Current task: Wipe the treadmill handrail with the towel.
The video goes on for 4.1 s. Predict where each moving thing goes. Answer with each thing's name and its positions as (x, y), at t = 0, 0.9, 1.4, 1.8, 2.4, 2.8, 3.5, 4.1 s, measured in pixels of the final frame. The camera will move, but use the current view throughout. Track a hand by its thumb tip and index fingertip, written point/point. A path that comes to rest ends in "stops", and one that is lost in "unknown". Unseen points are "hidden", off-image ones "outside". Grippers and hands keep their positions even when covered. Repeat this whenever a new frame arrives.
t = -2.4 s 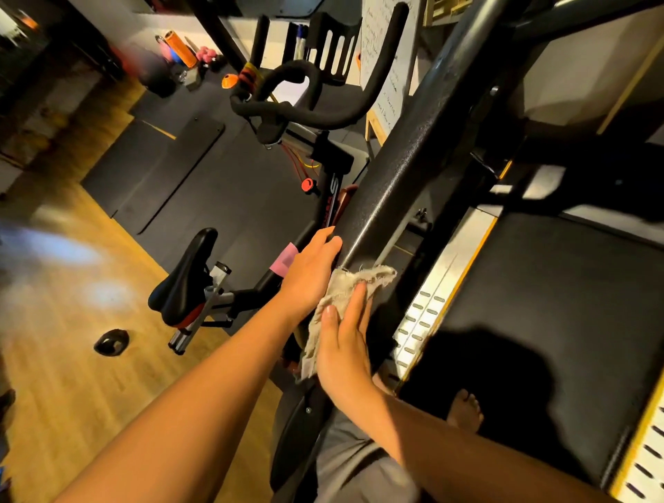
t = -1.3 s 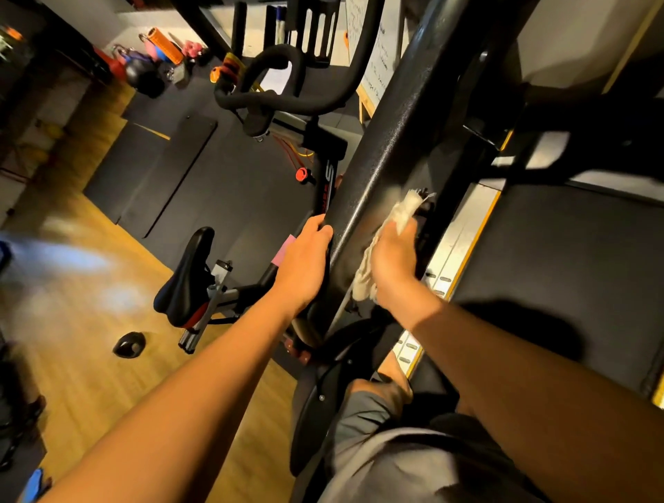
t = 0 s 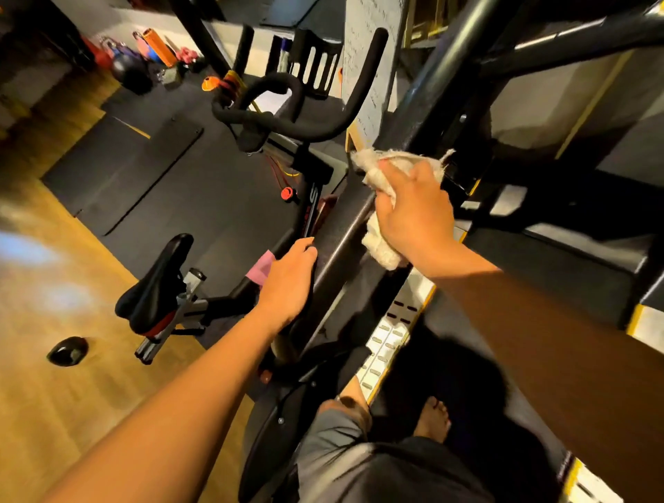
white frayed towel: (394, 197) (322, 313) (296, 264) (324, 226) (330, 215) (293, 276) (317, 240) (346, 205)
left hand: (307, 248)/(319, 241) (278, 250)/(278, 239) (288, 270)/(293, 249) (312, 241)/(329, 223) (326, 243)/(343, 237) (281, 296)/(290, 277) (294, 250)/(315, 245) (334, 262)/(334, 235)
right hand: (386, 190)/(386, 158) (303, 289)/(302, 269) (269, 296)/(276, 270) (296, 248)/(315, 235) (284, 238)/(316, 229) (251, 318)/(278, 289) (299, 267)/(325, 235) (329, 232)/(342, 208)

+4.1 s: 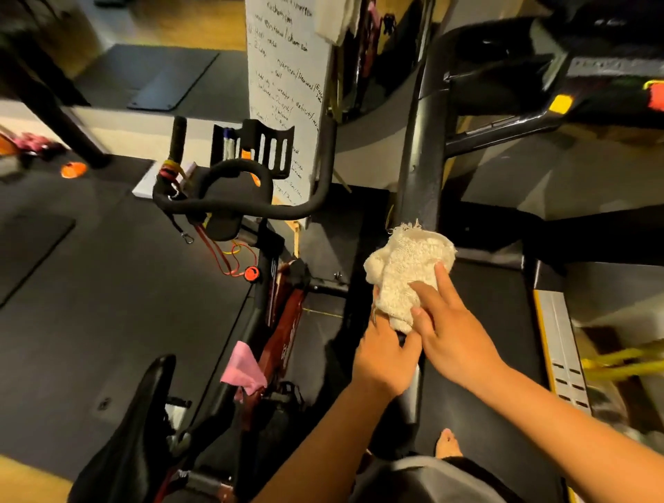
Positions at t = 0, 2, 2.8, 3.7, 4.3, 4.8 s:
white frayed towel: (409, 272) (425, 193) (422, 206) (421, 229) (432, 189) (432, 168)
left hand: (417, 328)/(390, 303) (456, 249)/(428, 212) (450, 230)/(431, 196) (460, 226)/(436, 188) (467, 218)/(439, 185) (466, 206)/(434, 176)
right hand: (411, 301)/(407, 276) (440, 195)/(433, 192) (440, 210)/(435, 209) (428, 225)/(416, 228) (446, 182)/(443, 189) (438, 164)/(437, 164)

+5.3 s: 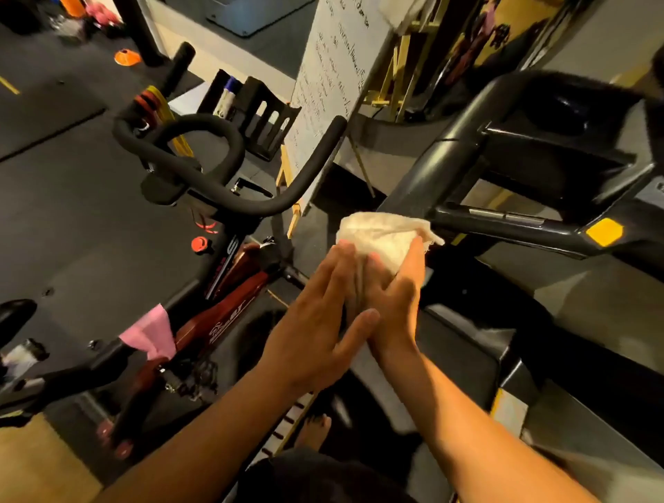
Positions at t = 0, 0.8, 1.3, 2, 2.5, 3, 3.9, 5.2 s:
white frayed towel: (382, 244) (323, 254) (342, 246) (340, 272) (341, 273) (362, 239) (406, 205) (429, 171)
left hand: (380, 312)/(354, 240) (347, 270)/(341, 232) unknown
right hand: (367, 253)/(408, 222) (343, 229)/(318, 215) (344, 235)/(349, 239) (329, 286)/(333, 263) (309, 304)/(325, 262) (347, 302)/(349, 245) (393, 232)/(397, 197) (424, 183)/(429, 159)

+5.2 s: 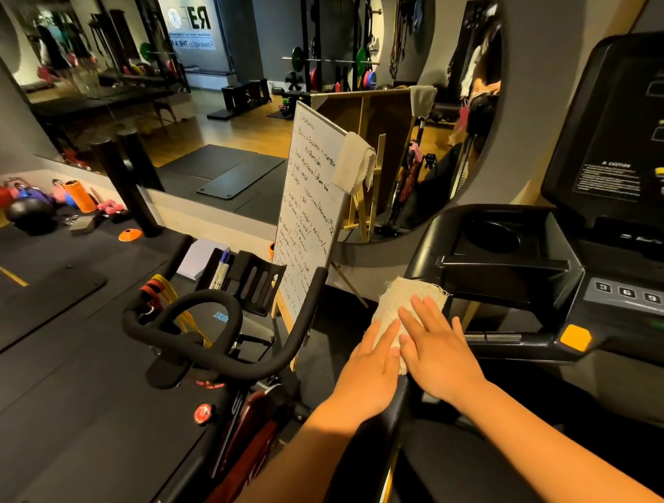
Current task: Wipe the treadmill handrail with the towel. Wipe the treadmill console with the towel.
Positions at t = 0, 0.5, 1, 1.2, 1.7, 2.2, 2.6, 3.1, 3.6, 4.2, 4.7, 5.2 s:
white frayed towel: (407, 316) (394, 352) (410, 300) (410, 290) (389, 312) (352, 368) (376, 321) (354, 380) (406, 293) (363, 343) (392, 357) (466, 333)
right hand: (405, 331)/(403, 303) (404, 387)/(399, 338) (412, 322)/(405, 297) (411, 304)/(405, 284) (376, 327)/(375, 323) (337, 396)/(341, 389) (372, 381)/(383, 338) (375, 383)/(382, 344) (376, 383)/(383, 340) (373, 382)/(384, 341) (421, 365)/(420, 352) (509, 336)/(508, 331)

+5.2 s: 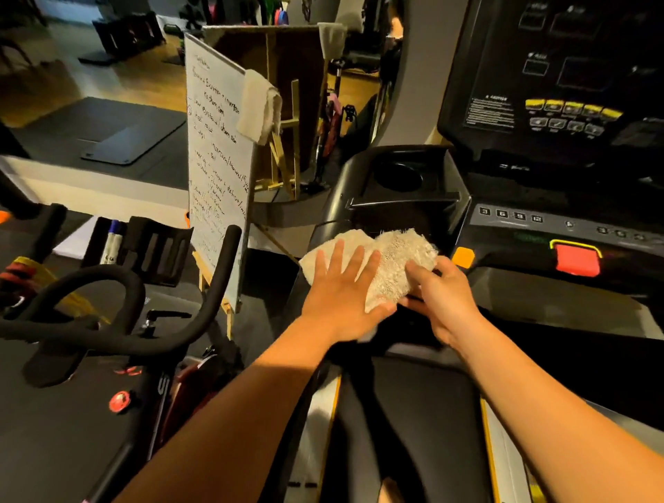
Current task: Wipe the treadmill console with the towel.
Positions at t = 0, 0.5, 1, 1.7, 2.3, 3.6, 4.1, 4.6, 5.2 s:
white frayed towel: (371, 268) (404, 276) (405, 279) (379, 252) (344, 232) (342, 175) (323, 228) (310, 253) (364, 158)
left hand: (390, 304)/(375, 251) (413, 306)/(406, 271) (410, 294)/(406, 263) (386, 240)/(382, 230) (316, 224)/(306, 220) (349, 248)/(306, 226) (342, 256)/(307, 242) (355, 259)/(314, 247) (352, 233)/(308, 211)
right hand: (407, 264)/(407, 259) (446, 276)/(446, 291) (435, 301)/(431, 300) (402, 245)/(397, 221) (358, 180)/(354, 169) (321, 178)/(329, 186) (301, 234)/(313, 239) (296, 262)/(310, 264) (347, 158)/(358, 149)

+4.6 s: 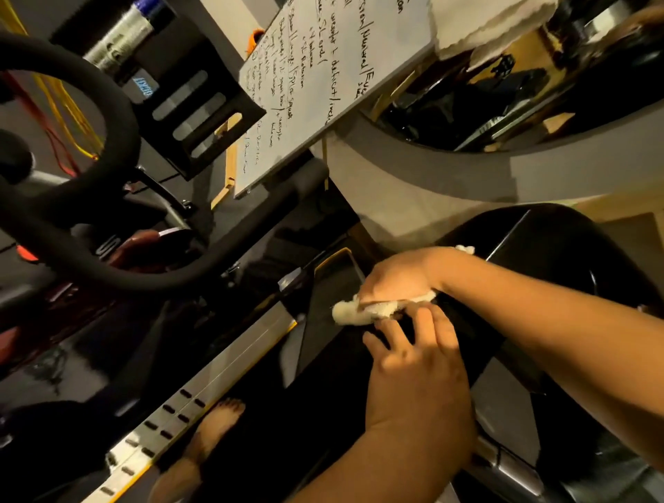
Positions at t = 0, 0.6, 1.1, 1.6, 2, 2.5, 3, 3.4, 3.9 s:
white frayed towel: (394, 299) (567, 227) (587, 361) (582, 354) (638, 328) (609, 359) (580, 287) (578, 282) (636, 369)
left hand: (462, 398)/(413, 313) (503, 385)/(470, 290) (547, 329)/(516, 275) (528, 309)/(513, 260) (532, 310)/(525, 258) stops
right hand: (368, 297)/(381, 307) (553, 214)/(565, 201) (597, 365)/(595, 352) (584, 353)/(580, 324) (618, 314)/(639, 300) (609, 332)/(608, 325) (585, 262)/(583, 259) (595, 251)/(583, 247) (614, 335)/(604, 327)

